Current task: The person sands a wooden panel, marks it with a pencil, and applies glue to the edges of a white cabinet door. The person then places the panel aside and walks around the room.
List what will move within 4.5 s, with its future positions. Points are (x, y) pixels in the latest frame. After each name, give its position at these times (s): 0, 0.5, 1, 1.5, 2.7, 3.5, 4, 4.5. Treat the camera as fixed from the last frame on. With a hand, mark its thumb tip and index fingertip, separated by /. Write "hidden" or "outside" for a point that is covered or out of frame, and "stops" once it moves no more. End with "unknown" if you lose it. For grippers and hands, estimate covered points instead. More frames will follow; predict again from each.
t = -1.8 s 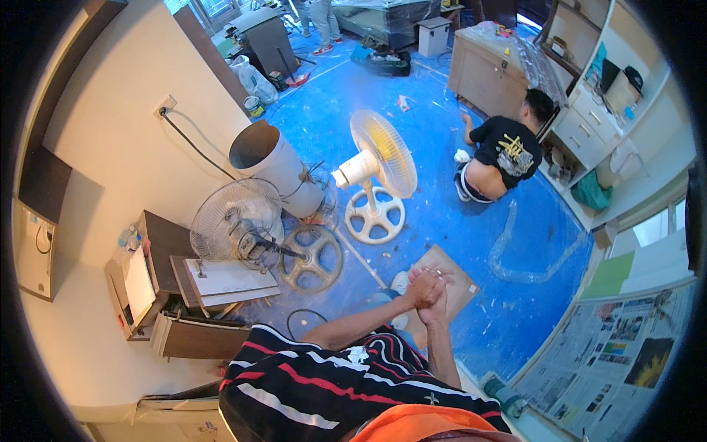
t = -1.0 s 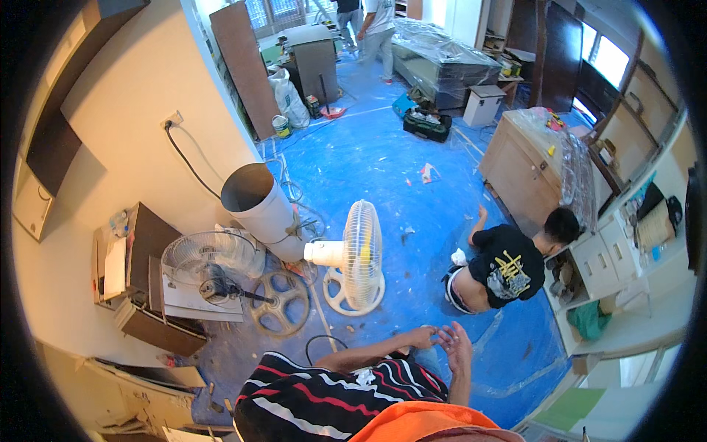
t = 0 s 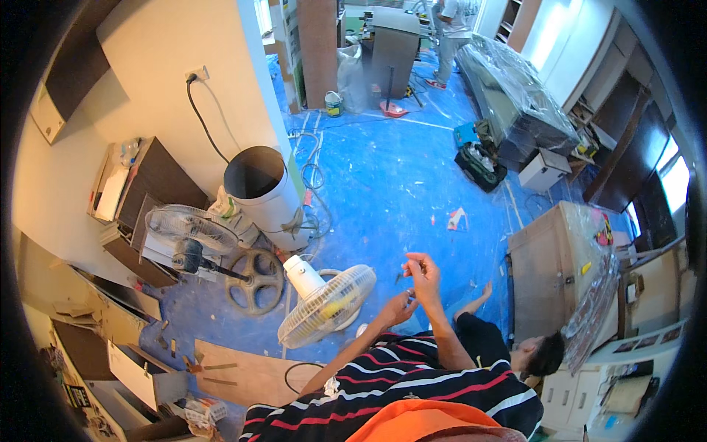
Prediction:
left hand: (420, 303)/(417, 297) (425, 242)/(422, 240) (422, 161)/(419, 162) (395, 111)/(395, 113) outside (238, 2)/outside (218, 8)/(215, 4) (219, 41)/(219, 41)
right hand: (411, 262)/(407, 256) (392, 193)/(387, 190) (431, 113)/(428, 110) (396, 86)/(394, 84) outside outside outside (251, 46)/(252, 46)

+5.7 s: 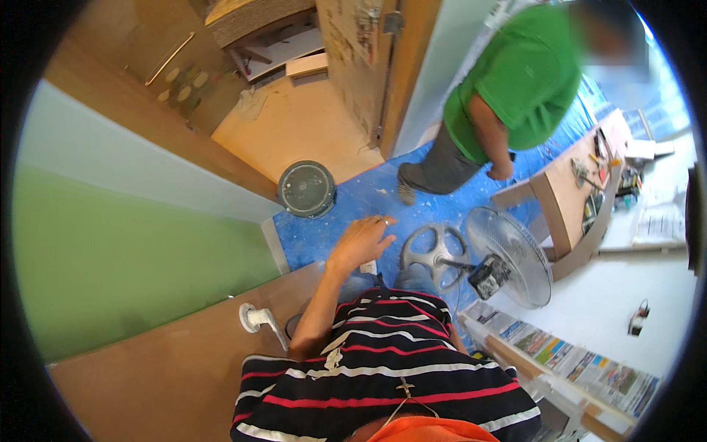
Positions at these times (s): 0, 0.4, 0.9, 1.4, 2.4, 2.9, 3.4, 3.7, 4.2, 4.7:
left hand: (393, 240)/(391, 224) (357, 224)/(354, 210) (380, 168)/(375, 160) (412, 138)/(414, 133) (499, 117)/(498, 115) (533, 123)/(531, 123) (559, 99)/(558, 100) (560, 86)/(559, 86) (570, 73)/(569, 73) (585, 50)/(587, 50)
right hand: (436, 293)/(433, 294) (428, 240)/(426, 242) (414, 184)/(412, 188) (441, 183)/(438, 186) (493, 168)/(490, 170) (514, 164)/(510, 166) (537, 165)/(534, 166) (541, 148)/(537, 152) (554, 121)/(551, 124) (573, 49)/(566, 40)

